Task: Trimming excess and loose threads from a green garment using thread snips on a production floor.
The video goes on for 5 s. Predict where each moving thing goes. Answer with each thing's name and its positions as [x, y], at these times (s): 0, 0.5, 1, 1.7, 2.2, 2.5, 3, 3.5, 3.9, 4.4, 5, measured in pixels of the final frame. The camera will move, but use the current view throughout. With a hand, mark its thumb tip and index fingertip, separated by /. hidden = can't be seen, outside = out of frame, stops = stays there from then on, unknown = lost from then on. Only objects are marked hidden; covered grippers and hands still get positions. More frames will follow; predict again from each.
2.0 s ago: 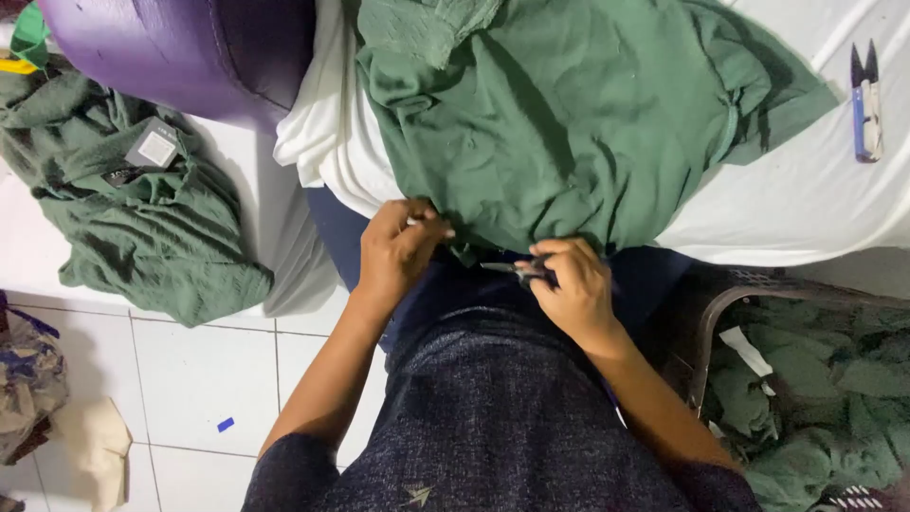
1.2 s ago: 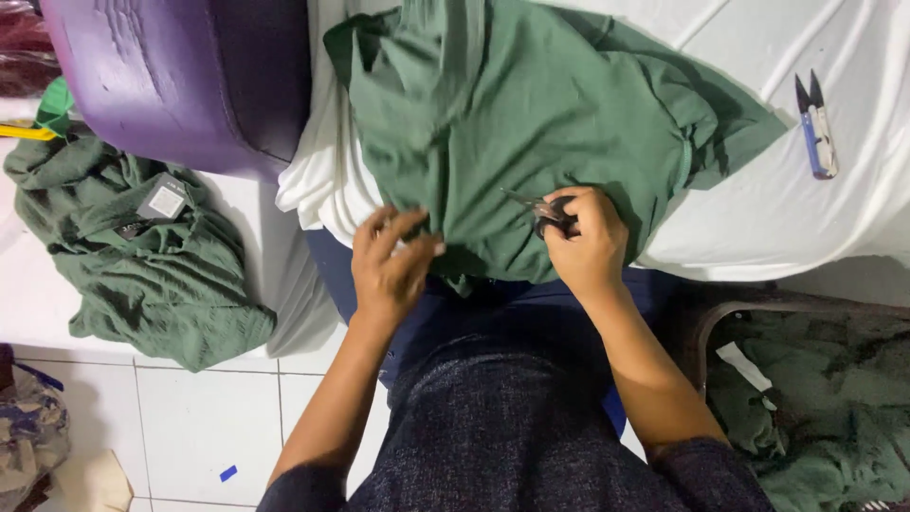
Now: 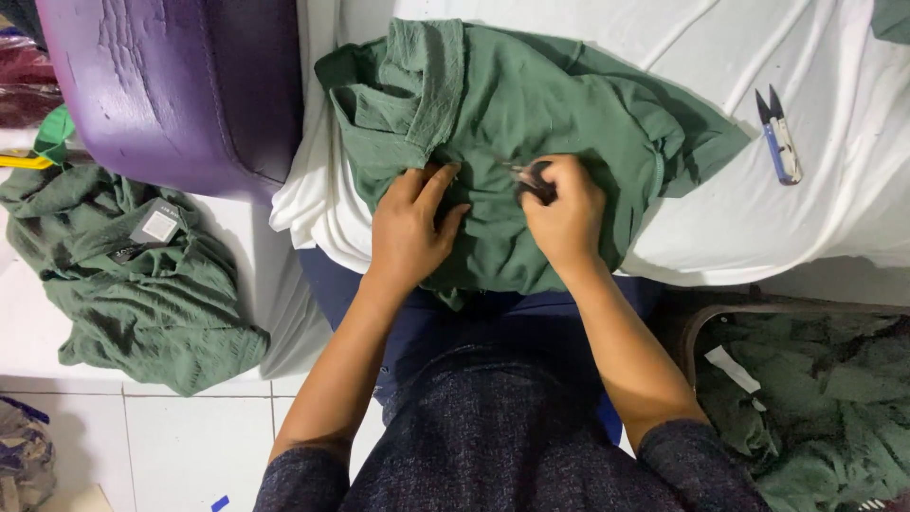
green shirt: [515, 149] [515, 153] [515, 155] [515, 156] [513, 161] [508, 156] [537, 169] [529, 162] [522, 172] [528, 166] [536, 120]
black-handled scissors: [528, 176] [572, 237] [566, 284] [549, 304] [588, 155] [550, 189] [664, 156] [569, 184] [703, 121] [637, 203] [766, 57]
left hand: [460, 204]/[454, 167] [527, 228]/[529, 213] [508, 226]/[517, 219] [454, 275]/[442, 264] [407, 169]/[347, 122] [393, 145]/[366, 122] [470, 108]/[481, 78] [425, 200]/[418, 150] [365, 121]/[368, 125] [432, 201]/[418, 194] [335, 5]/outside
right hand: [529, 180]/[546, 181] [552, 233]/[587, 243] [536, 289]/[572, 289] [535, 317]/[563, 306] [556, 138]/[576, 148] [522, 192]/[562, 189] [631, 163]/[662, 167] [581, 177]/[597, 189] [668, 111]/[705, 128] [627, 206]/[660, 224] [735, 50]/[783, 85]

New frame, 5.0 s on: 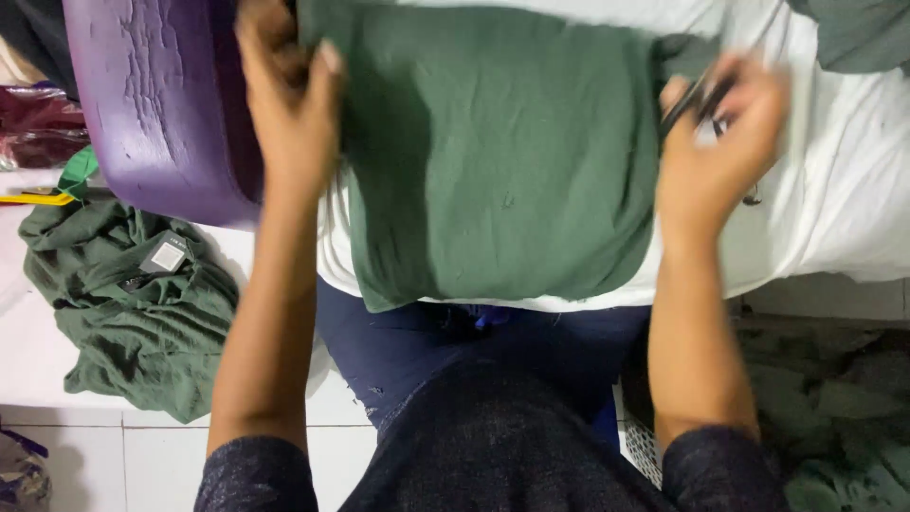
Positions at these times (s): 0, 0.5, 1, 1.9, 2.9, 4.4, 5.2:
green shirt: [505, 149] [500, 145] [496, 159] [505, 169] [508, 146] [505, 141] [497, 143]
black-handled scissors: [700, 92] [516, 206] [525, 261] [471, 251] [526, 124] [587, 145] [611, 158]
left hand: [329, 58]/[280, 10] [411, 201]/[413, 175] [470, 237]/[462, 241] [468, 326]/[449, 332] [480, 186]/[483, 171] [491, 308]/[474, 312] [570, 133]/[573, 139]
right hand: [675, 87]/[714, 115] [511, 199]/[540, 208] [505, 270]/[537, 268] [479, 239]/[493, 247] [531, 129]/[552, 137] [587, 151]/[609, 152] [583, 162]/[597, 165]

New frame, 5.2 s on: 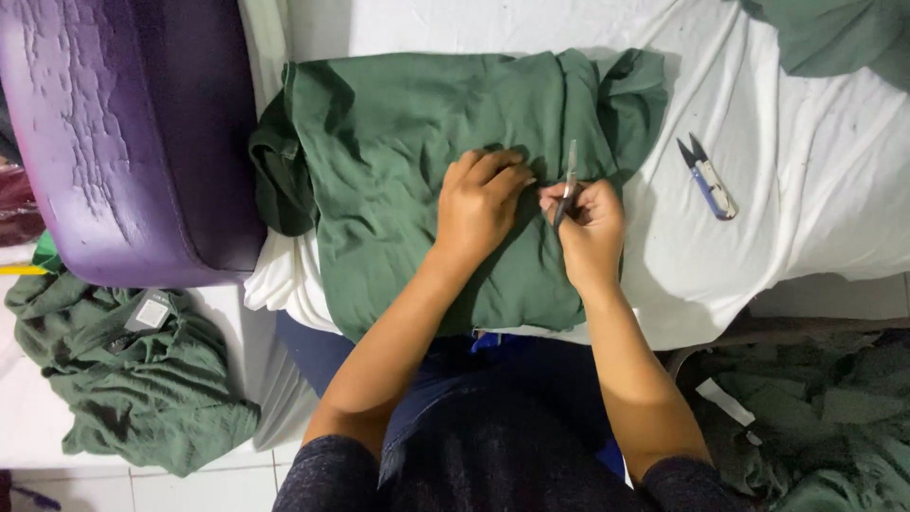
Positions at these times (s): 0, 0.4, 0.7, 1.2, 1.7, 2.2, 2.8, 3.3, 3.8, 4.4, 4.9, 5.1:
green shirt: [452, 185] [456, 185] [454, 189] [463, 201] [464, 197] [453, 185] [461, 192] [456, 200] [455, 204] [447, 192] stops
black-handled scissors: [569, 189] [513, 171] [458, 233] [592, 274] [643, 169] [585, 314] [564, 333] [515, 327] [575, 290] [549, 292] [596, 288] [568, 259]
left hand: [523, 170]/[526, 176] [440, 354]/[417, 370] [377, 275]/[351, 252] [339, 226]/[329, 223] [316, 180]/[291, 157] [356, 249]/[340, 228] [440, 289]/[439, 290] [427, 284]/[427, 283] [511, 282]/[523, 245] [521, 230]/[517, 174] [515, 235]/[513, 197] [518, 277]/[524, 268]
right hand: [542, 195]/[556, 198] [502, 180]/[533, 184] [463, 228]/[484, 229] [591, 276]/[605, 285] [623, 174]/[657, 199] [554, 321]/[576, 321] [555, 331]/[572, 337] [523, 313]/[532, 329] [579, 276]/[589, 295] [558, 277]/[573, 294] [584, 281]/[609, 296] [575, 256]/[587, 268]

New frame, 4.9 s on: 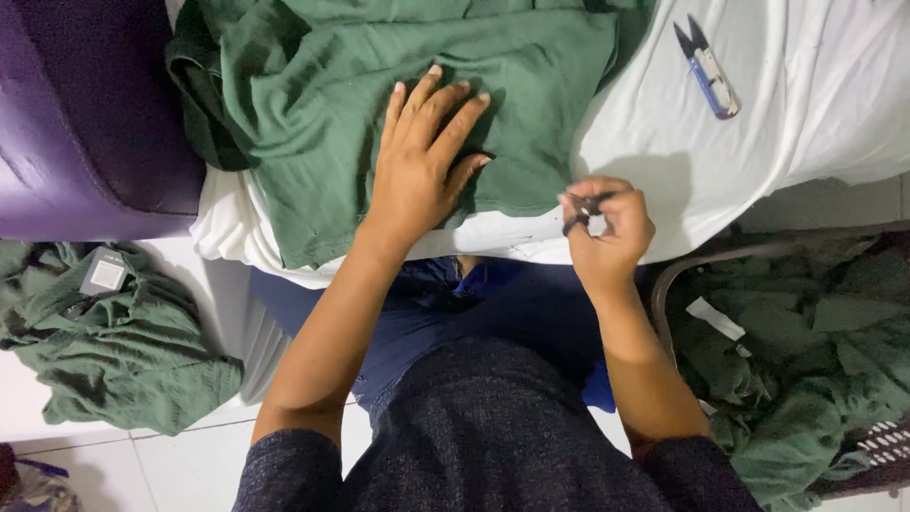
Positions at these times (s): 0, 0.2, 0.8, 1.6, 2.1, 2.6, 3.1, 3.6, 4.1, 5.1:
green shirt: [405, 107] [407, 104] [411, 112] [411, 119] [414, 124] [404, 124] [401, 118] [409, 115] [404, 111] [388, 87]
black-handled scissors: [582, 209] [550, 180] [525, 228] [616, 211] [462, 239] [430, 259] [362, 244] [393, 243] [405, 151] [400, 117]
left hand: [488, 153]/[482, 106] [495, 203]/[501, 192] [473, 241]/[466, 240] [443, 229]/[440, 209] [365, 265]/[365, 258] [378, 266]/[373, 259] [298, 240]/[298, 240] [322, 306]/[316, 312] [318, 196]/[314, 205] [338, 182]/[336, 192]
right hand: [568, 204]/[596, 216] [558, 177]/[571, 188] [529, 208]/[544, 229] [585, 190]/[615, 209] [462, 218]/[483, 238] [416, 236]/[444, 248] [369, 230]/[376, 247] [396, 236]/[409, 247] [416, 146]/[432, 160] [382, 123]/[418, 128]

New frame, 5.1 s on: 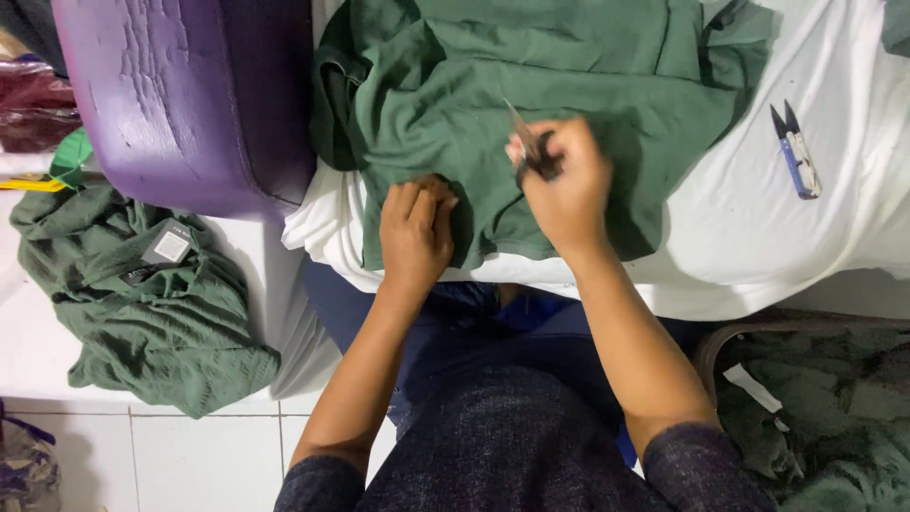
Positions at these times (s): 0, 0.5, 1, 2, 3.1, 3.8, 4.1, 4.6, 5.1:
green shirt: [526, 117] [527, 116] [530, 116] [530, 147] [541, 142] [557, 138] [540, 133] [534, 136] [532, 128]
black-handled scissors: [530, 145] [526, 159] [579, 204] [690, 238] [642, 269] [740, 243] [655, 200] [526, 195] [566, 290]
left hand: [452, 195]/[451, 203] [413, 265]/[410, 271] [445, 196]/[444, 205] [361, 217]/[359, 200] [468, 258]/[466, 232] [385, 218]/[386, 212] [404, 239]/[383, 200] [404, 219]/[414, 197] [462, 233]/[465, 199]
right hand: [509, 147]/[549, 158] [496, 174]/[528, 172] [554, 191]/[582, 208] [676, 240]/[702, 247] [646, 259]/[666, 283] [696, 229]/[743, 201] [658, 196]/[688, 218] [535, 184]/[551, 197] [545, 291]/[565, 271]

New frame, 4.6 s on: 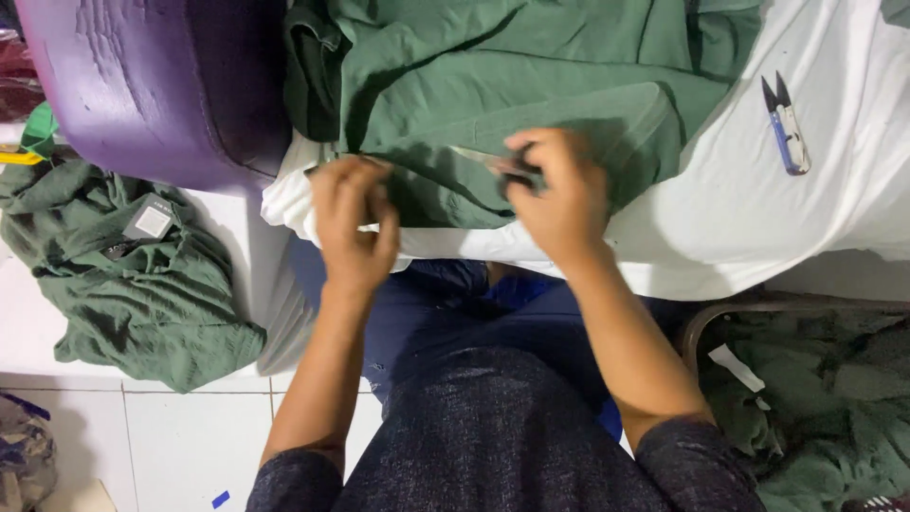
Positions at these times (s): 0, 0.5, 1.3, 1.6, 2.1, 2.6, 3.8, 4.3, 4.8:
green shirt: [512, 102] [511, 95] [530, 91] [522, 96] [525, 90] [525, 85] [509, 80] [504, 69] [503, 82]
black-handled scissors: [505, 166] [544, 264] [676, 146] [589, 243] [716, 161] [625, 168] [670, 113] [570, 127] [576, 208]
left hand: [380, 189]/[387, 166] [441, 206]/[442, 169] [401, 155]/[402, 126] [432, 189]/[475, 164] [437, 189]/[431, 169] [412, 148]/[413, 144] [483, 173]/[488, 158] [481, 180]/[485, 167] [473, 201]/[484, 191]
right hand: [515, 155]/[530, 168] [524, 265]/[543, 244] [647, 144]/[697, 162] [600, 234]/[613, 231] [670, 152]/[714, 161] [623, 170]/[654, 172] [616, 117]/[654, 130] [557, 133]/[594, 138] [559, 200]/[587, 212]

